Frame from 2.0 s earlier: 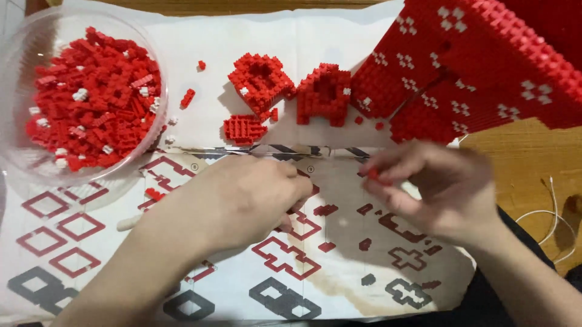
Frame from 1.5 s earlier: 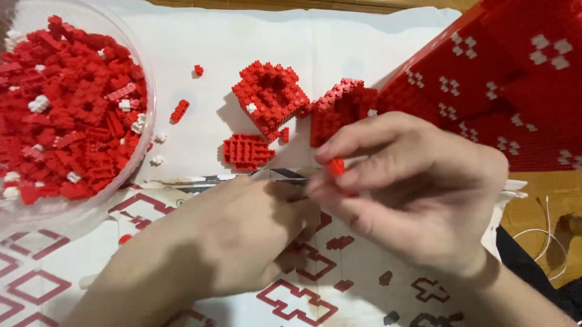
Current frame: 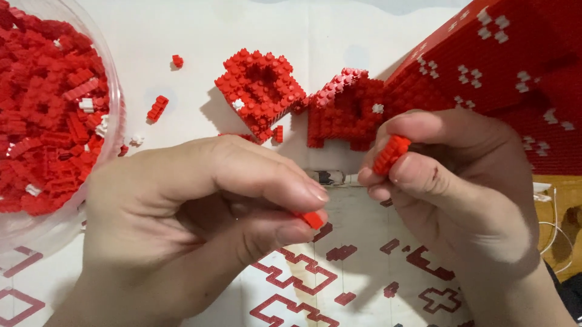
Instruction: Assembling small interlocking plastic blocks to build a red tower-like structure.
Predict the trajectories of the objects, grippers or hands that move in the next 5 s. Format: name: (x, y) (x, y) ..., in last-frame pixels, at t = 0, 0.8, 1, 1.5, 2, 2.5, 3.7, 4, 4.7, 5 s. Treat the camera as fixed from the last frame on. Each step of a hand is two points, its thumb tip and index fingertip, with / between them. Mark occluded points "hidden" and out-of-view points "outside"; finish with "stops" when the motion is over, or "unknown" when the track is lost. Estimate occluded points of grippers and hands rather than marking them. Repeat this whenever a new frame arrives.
small red block assembly: (391, 154) (344, 215) (338, 216) (335, 210) (329, 195) (326, 192) (330, 201) (332, 204) (332, 206) (332, 210)
tiny red brick: (313, 219) (319, 223) (316, 217) (315, 212) (308, 200) (305, 192) (308, 207) stops
left hand: (307, 229)/(312, 195) (319, 234)/(333, 195) (319, 228)/(331, 186) (315, 221)/(328, 184) (307, 204)/(324, 180) (305, 202)/(323, 185) (310, 217)/(334, 201) (312, 221)/(335, 199) (312, 218)/(332, 190) (310, 222)/(331, 190)
right hand: (399, 167)/(396, 129) (353, 234)/(349, 204) (342, 237)/(344, 213) (337, 229)/(338, 211) (330, 212)/(333, 193) (328, 211)/(327, 188) (336, 220)/(333, 198) (339, 221)/(337, 202) (341, 224)/(335, 203) (342, 228)/(335, 208)

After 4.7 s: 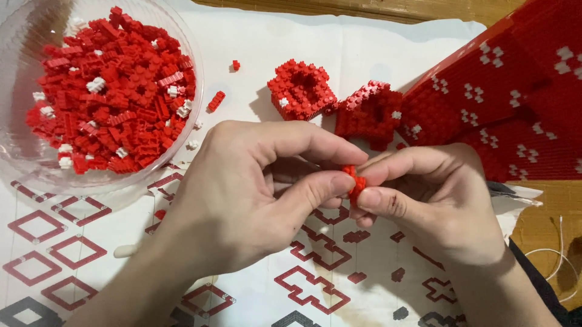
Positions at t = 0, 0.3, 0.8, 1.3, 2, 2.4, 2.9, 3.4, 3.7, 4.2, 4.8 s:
small red block assembly: (359, 185) (359, 187) (353, 187) (367, 190) (372, 189) (374, 183) (373, 188) (362, 194) (368, 177) (366, 190) (365, 190)
tiny red brick: (349, 172) (349, 172) (345, 169) (372, 177) (369, 176) (368, 176) (368, 177) (361, 177) (349, 169) (358, 182) (359, 183)
left hand: (350, 182)/(366, 164) (349, 185)/(365, 164) (342, 178)/(355, 169) (365, 175)/(384, 157) (356, 179)/(387, 157) (370, 182)/(383, 151) (372, 184)/(380, 158) (372, 190)/(376, 164) (353, 182)/(363, 161) (360, 187)/(373, 168) (359, 189)/(372, 170)
right hand: (366, 199)/(361, 184) (367, 202)/(362, 186) (360, 202)/(354, 182) (375, 201)/(372, 177) (377, 181)/(368, 184) (378, 207)/(364, 165) (384, 196)/(383, 168) (375, 209)/(368, 170) (373, 185)/(371, 162) (377, 206)/(373, 178) (376, 204)/(373, 179)

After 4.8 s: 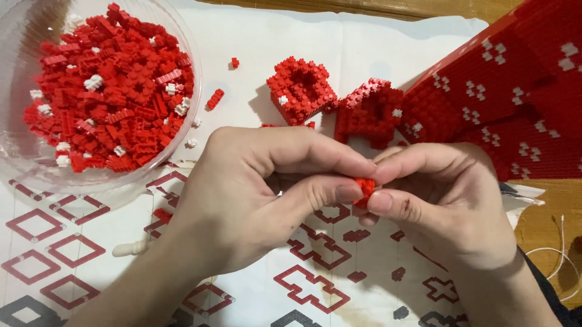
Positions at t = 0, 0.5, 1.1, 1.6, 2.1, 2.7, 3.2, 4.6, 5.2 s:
small red block assembly: (366, 191) (363, 187) (369, 186) (418, 129) (412, 125) (400, 141) (398, 143) (387, 175) (378, 183)
short red brick: (311, 125) (311, 125) (311, 125) (311, 125) (311, 125) (311, 125) (311, 125) (370, 170) (370, 181)
flat oval red block plate: (276, 130) (276, 130) (276, 130) (285, 133) (276, 135) (277, 125) (265, 122) stops
left hand: (360, 190)/(373, 170) (357, 180)/(369, 163) (355, 179)/(374, 157) (275, 166)/(305, 172) (237, 189)/(271, 177) (273, 176)/(274, 169) (220, 186)/(248, 183) (355, 172)/(364, 160) (361, 190)/(373, 167)
right hand: (376, 205)/(374, 179) (374, 199)/(373, 172) (368, 205)/(372, 170) (415, 146)/(427, 95) (395, 148)/(417, 93) (388, 169)/(399, 109) (383, 166)/(397, 123) (382, 193)/(395, 155) (375, 203)/(394, 171)

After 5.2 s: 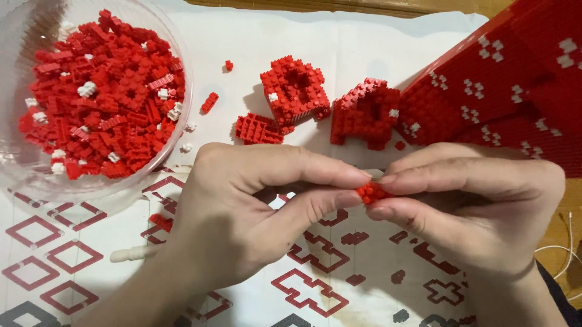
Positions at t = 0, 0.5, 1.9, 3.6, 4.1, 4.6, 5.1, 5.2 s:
small red block assembly: (372, 193) (368, 190) (358, 185) (395, 166) (390, 149) (406, 164) (415, 147) (414, 147)
short red brick: (361, 192) (357, 188) (337, 182) hidden hidden hidden hidden hidden
left hand: (352, 201)/(364, 177) (353, 195)/(360, 180) (340, 192)/(359, 173) outside/(27, 283) unknown
right hand: (371, 211)/(389, 178) (369, 210)/(386, 176) (362, 202)/(396, 192) (401, 180)/(387, 144) (391, 155)/(381, 123) (395, 170)/(415, 143) (414, 163)/(428, 129) (416, 165)/(435, 124)

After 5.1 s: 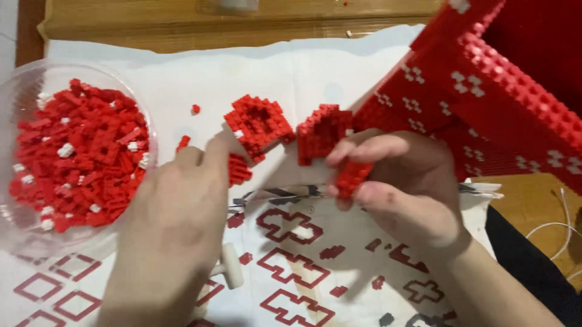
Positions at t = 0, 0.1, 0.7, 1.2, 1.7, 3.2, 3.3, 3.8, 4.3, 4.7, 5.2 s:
small red block assembly: (352, 176) (349, 177) (349, 142) (345, 145) (341, 151) (342, 195) (339, 195) (326, 202) (318, 196) (333, 192) (333, 193)
long narrow red brick: (183, 144) (183, 144) (183, 144) (183, 144) hidden (317, 199) (317, 199) (313, 200) (312, 188) (323, 186) hidden
left hand: (195, 192)/(221, 158) (194, 191)/(222, 155) (306, 221)/(306, 231) (293, 220)/(289, 225) (175, 178)/(211, 137) (319, 229)/(326, 184) (318, 226)/(325, 186) (310, 222)/(322, 201) (307, 208)/(311, 197) (319, 208)/(326, 189) (314, 191)/(320, 183)
right hand: (356, 188)/(356, 162) (357, 190)/(358, 158) (345, 152)/(344, 119) (342, 152)/(351, 134) (344, 161)/(342, 132) (354, 215)/(350, 182) (352, 217)/(349, 187) (337, 217)/(341, 191) (328, 211)/(330, 183) (349, 209)/(347, 172) (339, 219)/(340, 174)

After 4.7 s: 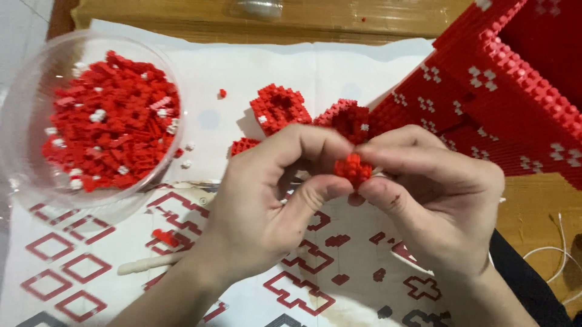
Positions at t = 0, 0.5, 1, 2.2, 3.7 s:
small red block assembly: (353, 169) (351, 172) (375, 170) (354, 158) (356, 163)
flat oval red block plate: (246, 148) (246, 148) (246, 148) (269, 159) (262, 157)
left hand: (342, 177)/(348, 163) (336, 165)/(341, 161) (231, 181)/(259, 168) (255, 189)/(265, 148) (121, 78)/(143, 60)
right hand: (364, 189)/(365, 154) (353, 198)/(358, 157) (369, 177)/(368, 152) (354, 177)/(364, 135) (363, 155)/(370, 145)

